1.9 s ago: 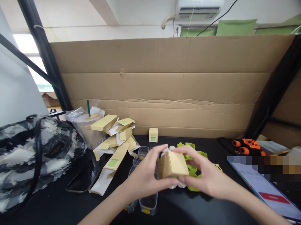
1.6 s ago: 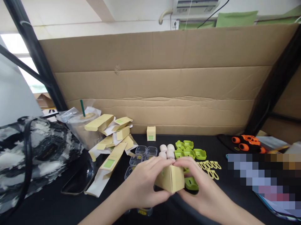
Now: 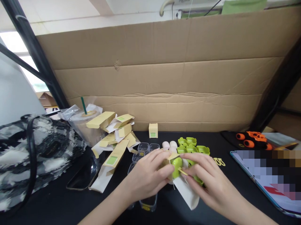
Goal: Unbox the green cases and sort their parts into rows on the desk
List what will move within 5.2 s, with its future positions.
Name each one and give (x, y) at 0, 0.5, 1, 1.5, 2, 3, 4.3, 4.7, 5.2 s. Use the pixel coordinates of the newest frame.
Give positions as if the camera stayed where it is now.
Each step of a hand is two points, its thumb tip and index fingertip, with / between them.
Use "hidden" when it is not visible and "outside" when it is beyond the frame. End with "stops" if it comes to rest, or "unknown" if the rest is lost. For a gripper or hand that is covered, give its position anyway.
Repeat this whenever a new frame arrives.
tan carton with green label: (170, 166) (164, 154) (158, 145) (163, 150) (168, 156) (173, 176) hidden hidden hidden
green case lid: (177, 166) (184, 165) (178, 188) (178, 194) (178, 194) hidden (180, 196) (178, 193) (177, 191)
clear plastic case base: hidden (175, 162) (179, 200) (178, 207) (178, 207) hidden (179, 212) (177, 208) (177, 205)
yellow pull loop: (183, 172) (191, 166) (182, 182) (179, 189) (179, 189) hidden hidden (178, 189) (178, 187)
left hand: (170, 176)/(175, 171) (159, 163)/(166, 164) (155, 146)/(146, 128) (163, 155)/(157, 140) (167, 163)/(161, 147) (178, 171)/(163, 154) unknown
right hand: (188, 174)/(186, 177) (193, 170)/(193, 173) (183, 181)/(185, 188) (186, 176)/(176, 166) (192, 182)/(177, 177) (187, 199)/(176, 203) (189, 215)/(179, 196) (185, 211)/(177, 190) (186, 209)/(177, 190)

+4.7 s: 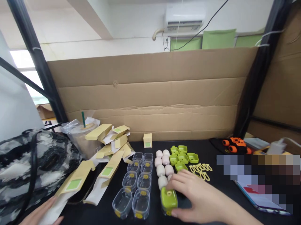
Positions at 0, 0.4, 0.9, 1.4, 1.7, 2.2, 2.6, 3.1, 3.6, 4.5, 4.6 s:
green case lid: (169, 197) (169, 196) (170, 173) (165, 177) (171, 171) (173, 170) (175, 169) (175, 169) (175, 170) (168, 177) (167, 178)
clear plastic case base: (168, 210) (168, 208) (161, 176) (157, 177) (155, 176) (134, 141) (140, 149) stops
yellow pull loop: (169, 193) (169, 192) (174, 170) (171, 174) (178, 166) (178, 163) (180, 162) (180, 161) (181, 162) hidden hidden
right hand: (175, 214)/(168, 194) (177, 212)/(169, 195) (174, 182)/(175, 172) (172, 174)/(172, 180) (178, 167)/(177, 170) (178, 164)/(178, 169) (179, 163)/(179, 167) (179, 161)/(178, 166) (181, 163)/(179, 166) (175, 192)/(166, 172) (177, 193)/(166, 172)

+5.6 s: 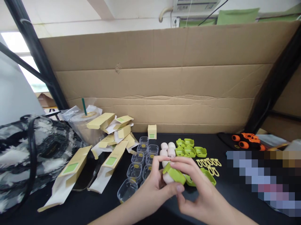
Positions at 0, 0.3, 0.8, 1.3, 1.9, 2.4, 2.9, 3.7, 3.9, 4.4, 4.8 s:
green case lid: (175, 174) (176, 179) (177, 183) (179, 184) (197, 157) (192, 164) (173, 173) (175, 178) (179, 188) (194, 147) (199, 140)
pale pink roller: (169, 179) (171, 186) (170, 187) (171, 190) (174, 189) (175, 196) (180, 196) stops
yellow pull loop: hidden hidden hidden (186, 176) (205, 156) (194, 164) (185, 169) (184, 176) (181, 174) (174, 168) (179, 180)
left hand: (182, 185)/(172, 161) (184, 193)/(170, 153) (183, 200)/(170, 153) (182, 201)/(171, 163) (173, 201)/(179, 185) (177, 186)/(176, 177) (183, 174)/(178, 171) (181, 182)/(178, 178) (179, 185)/(178, 183) (172, 170)/(169, 169) (178, 179)/(174, 175)
right hand: (183, 190)/(170, 167) (184, 194)/(169, 174) (185, 199)/(171, 178) (182, 202)/(173, 174) (198, 161)/(195, 146) (189, 173)/(190, 152) (185, 177)/(180, 167) (182, 188)/(177, 168) (180, 196)/(170, 174) (196, 154)/(190, 140) (196, 138)/(194, 136)

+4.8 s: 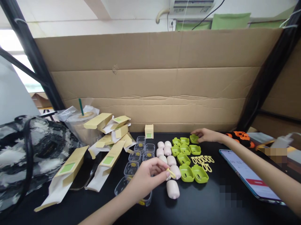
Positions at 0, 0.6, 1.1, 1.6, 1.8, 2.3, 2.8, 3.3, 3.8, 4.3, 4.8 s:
tan carton with green label: (149, 131) (149, 131) (149, 131) (149, 131) (149, 131) (149, 133) (164, 141) (162, 153) (160, 154) (161, 152) (158, 147)
yellow pull loop: (171, 173) (171, 179) (214, 163) (209, 159) stops
left hand: (173, 175)/(169, 171) (177, 182)/(163, 165) (173, 172)/(165, 163) (172, 171)/(167, 167) (170, 168)/(165, 164) (165, 162)/(160, 158) (165, 157)/(164, 134) (159, 162)/(163, 144) (156, 159)/(161, 150) (158, 160)/(163, 156) (154, 155)/(160, 154)
right hand: (191, 137)/(189, 135) (172, 186)/(170, 183) (209, 160)/(211, 163) (207, 156)/(208, 162) (181, 139)/(178, 138) (148, 130)/(147, 126) (169, 148)/(165, 135) (174, 161)/(176, 155) (173, 166)/(167, 164) (171, 160)/(168, 157) (174, 164)/(172, 167)

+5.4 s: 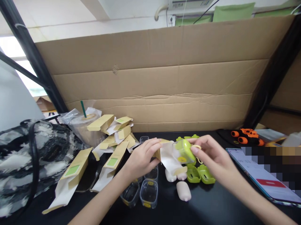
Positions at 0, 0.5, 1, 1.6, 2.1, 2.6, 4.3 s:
tan carton with green label: (166, 154) (165, 149) (156, 148) (156, 167) (156, 168) (157, 164) (90, 173)
green-lidded clear case: (185, 152) (208, 194) (208, 199) (208, 199) (208, 199) (208, 199) (207, 191)
left hand: (158, 156)/(163, 146) (164, 158)/(156, 140) (159, 144)/(163, 145) (161, 145)/(165, 150) (162, 147)/(156, 150) (159, 147)/(155, 139) (90, 181)/(85, 165)
right hand: (193, 148)/(196, 152) (213, 190)/(214, 193) (175, 162)/(165, 162) (175, 166)/(167, 167) (174, 176)/(168, 178) (176, 169)/(167, 164) (216, 203)/(206, 182)

